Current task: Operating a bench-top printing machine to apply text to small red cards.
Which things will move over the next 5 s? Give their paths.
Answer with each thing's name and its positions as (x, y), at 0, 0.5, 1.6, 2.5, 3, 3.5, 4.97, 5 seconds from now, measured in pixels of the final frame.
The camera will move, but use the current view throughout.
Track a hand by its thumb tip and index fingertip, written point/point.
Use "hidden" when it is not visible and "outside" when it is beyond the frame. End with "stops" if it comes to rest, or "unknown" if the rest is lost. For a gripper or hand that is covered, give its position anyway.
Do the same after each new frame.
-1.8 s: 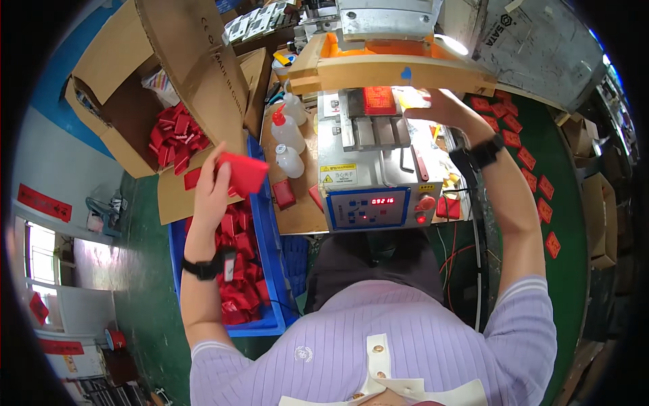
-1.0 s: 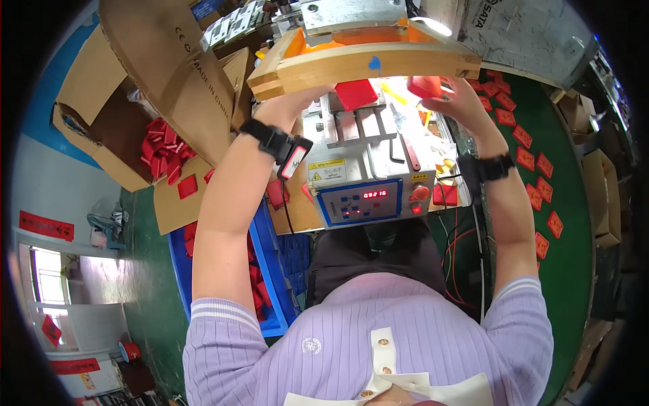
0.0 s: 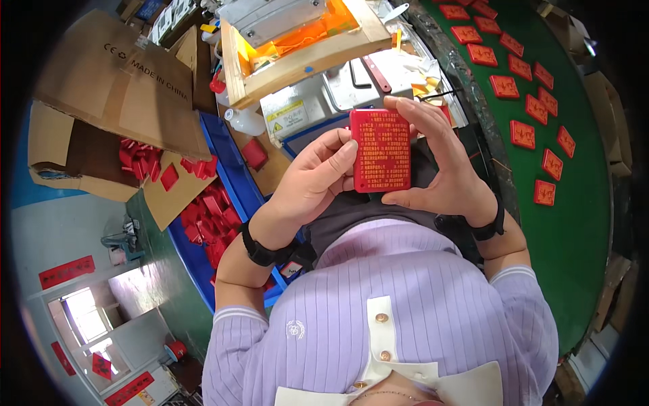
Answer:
small red card: (380, 150) (382, 164) hidden (569, 217) stops
small red card: hidden hidden (314, 18) (464, 58) (533, 120) (577, 188) stops
small red card: hidden hidden hidden (173, 186) (232, 104) (297, 28) hidden hidden
left hand: (345, 139)/(368, 133) (343, 153)/(366, 141) (194, 156)/(181, 152) (166, 179)/(170, 176) (229, 80)/(235, 71) (304, 11)/(294, 7) (162, 183)/(156, 175) (160, 182)/(155, 173)
right hand: (391, 196)/(397, 103) (400, 208)/(409, 114) (518, 116)/(527, 94) (455, 85)/(471, 34) (549, 144)/(566, 137) (466, 93)/(472, 74) (383, 26)/(376, 8) (371, 23)/(363, 4)

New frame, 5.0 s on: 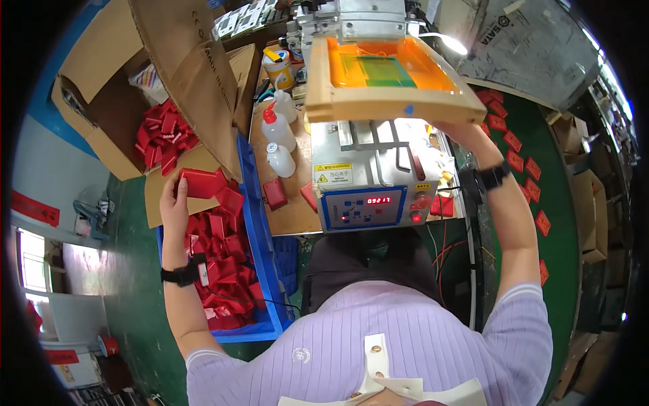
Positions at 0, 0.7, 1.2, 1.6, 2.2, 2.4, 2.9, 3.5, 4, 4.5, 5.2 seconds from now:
small red card: hidden (449, 105) (480, 193) (505, 264) hidden hidden hidden (518, 273) stops
small red card: (198, 184) (372, 102) (377, 106) (377, 106) (377, 106) (377, 106) (381, 98) (494, 219) (512, 233) hidden hidden
small red card: hidden hidden hidden hidden (239, 199) (232, 199) (219, 184) (246, 156) (353, 111) (372, 101) hidden
left hand: (184, 180)/(181, 169) (372, 81)/(366, 73) (390, 152)/(398, 137) (196, 166)/(208, 189) (235, 213)/(233, 183) (227, 210)/(230, 183) (221, 197)/(210, 189) (227, 160)/(225, 140) (343, 89)/(346, 81) (374, 87)/(370, 77) (208, 171)/(217, 178)
right hand: (429, 120)/(428, 102) (442, 127)/(447, 87) (464, 213)/(483, 177) (497, 270)/(514, 255) (520, 243)/(535, 229) (494, 198)/(504, 178) (385, 123)/(370, 81) (483, 226)/(507, 216) (507, 227)/(523, 221) (498, 213)/(511, 202) (488, 202)/(492, 192)

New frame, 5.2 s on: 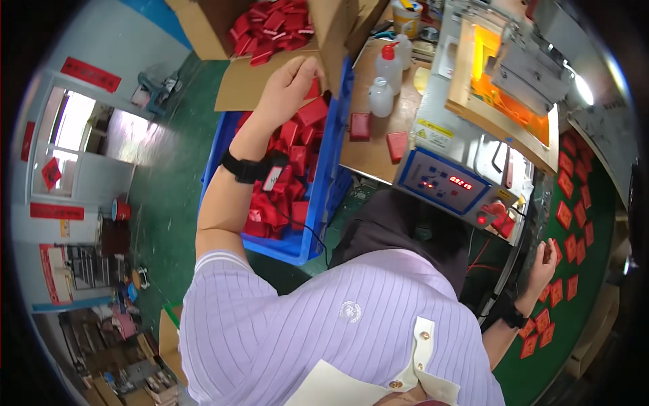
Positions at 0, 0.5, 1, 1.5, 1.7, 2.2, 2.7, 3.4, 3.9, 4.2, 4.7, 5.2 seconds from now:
small red card: hidden hidden (503, 93) (533, 105) (557, 146) (545, 228) (528, 311) hidden hidden hidden hidden (541, 338)
small red card: (312, 112) (318, 109) (304, 94) (472, 84) (496, 89) hidden hidden (502, 94) (496, 92) (530, 108) (567, 188) (520, 335)
small red card: (307, 90) (307, 90) (307, 90) (307, 90) (307, 90) (307, 90) (307, 90) (302, 88) (385, 80) (486, 89) hidden hidden
left hand: (316, 70)/(321, 82) (317, 117)/(308, 104) (287, 81)/(291, 76) (479, 53)/(477, 57) (509, 73)/(505, 68) (494, 159)/(500, 154) (281, 44)/(291, 47) (295, 99)/(294, 87) (365, 62)/(375, 47) (488, 65)/(491, 60) (515, 126)/(519, 103) (300, 62)/(311, 75)
right hand: (543, 246)/(550, 240) (541, 232)/(545, 224) (526, 133)/(536, 109) (532, 120)/(543, 92) (547, 165)/(570, 135) (530, 240)/(559, 224) (523, 310)/(536, 315) (556, 221)/(569, 210) (502, 108)/(506, 79) (530, 124)/(543, 94) (556, 208)/(583, 179) (516, 331)/(531, 339)

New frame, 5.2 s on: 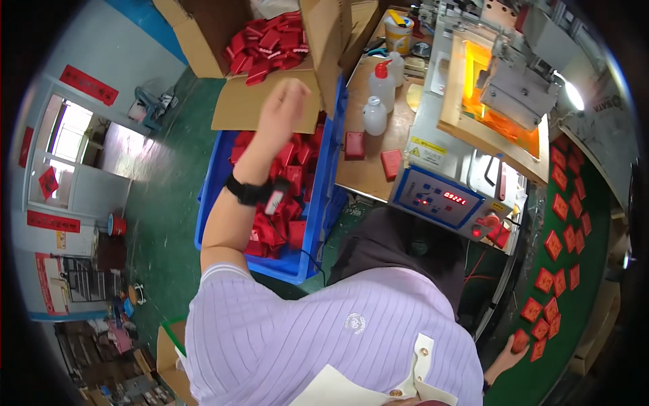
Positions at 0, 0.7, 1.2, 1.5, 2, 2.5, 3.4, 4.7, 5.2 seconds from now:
small red card: hidden hidden (497, 106) (514, 108) (535, 326) (530, 322) stops
small red card: hidden hidden (297, 125) (314, 114) (386, 102) (477, 99) hidden (494, 105) (557, 157)
small red card: hidden hidden hidden hidden hidden hidden hidden (383, 116) (492, 109)
left hand: (296, 84)/(307, 96) (290, 150)/(286, 134) (291, 116)/(289, 105) (301, 104)/(306, 88) (382, 80)/(393, 65) (466, 52)/(473, 60) (308, 110)/(308, 117) (379, 96)/(387, 88) (506, 97)/(498, 83)
right hand: (515, 338)/(531, 345) (559, 245)/(572, 233) (498, 129)/(503, 91) (502, 133)/(520, 89) (520, 325)/(540, 328) (534, 262)/(549, 254) (527, 237)/(530, 228) (493, 127)/(497, 93) (548, 172)/(564, 139)

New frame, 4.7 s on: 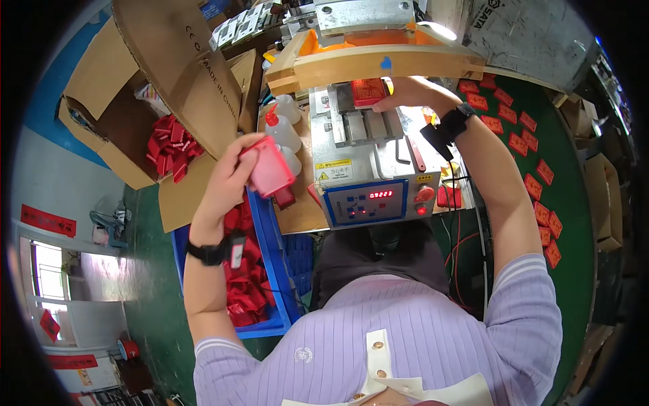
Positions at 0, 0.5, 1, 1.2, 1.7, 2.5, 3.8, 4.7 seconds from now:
small red card: (369, 92) (453, 96) (546, 187) (554, 250) hidden hidden hidden hidden
small red card: (268, 167) (373, 93) hidden hidden hidden (366, 94) (559, 234) hidden
small red card: hidden hidden hidden hidden hidden (259, 176) hidden (367, 89)
left hand: (255, 154)/(262, 142) (373, 78)/(364, 70) (368, 195)/(375, 196) (235, 176)/(250, 203) (259, 244)/(244, 240) (238, 162)/(247, 151) (212, 181)/(224, 179) (248, 244)/(239, 225)
right hand: (378, 112)/(367, 79) (449, 116)/(452, 76) (540, 195)/(555, 178) (554, 252)/(566, 243) (555, 200)/(567, 193) (376, 113)/(366, 80) (553, 231)/(558, 226) (430, 110)/(429, 79)

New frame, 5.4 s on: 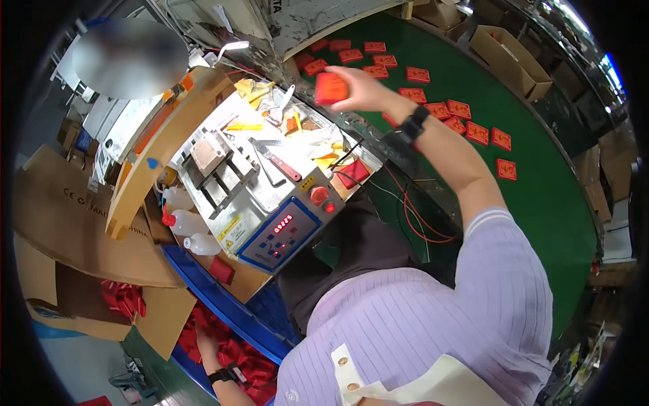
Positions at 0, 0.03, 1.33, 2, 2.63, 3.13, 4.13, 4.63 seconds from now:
small red card: (331, 88) (350, 83) hidden hidden hidden hidden hidden hidden
small red card: hidden hidden hidden hidden hidden (185, 316) (199, 183) (221, 153)
left hand: (209, 331)/(194, 318) (208, 331)/(194, 319) (211, 136)/(206, 130) (169, 312)/(182, 315) (234, 329)/(227, 323) (176, 314)/(172, 307) (176, 175)/(178, 161) (228, 157)/(226, 150)
right hand: (326, 114)/(317, 73) (348, 106)/(346, 68) (363, 134)/(362, 134) (368, 128)/(366, 127) (342, 120)/(339, 119) (231, 163)/(202, 141) (434, 80)/(445, 65) (354, 83)/(348, 60)

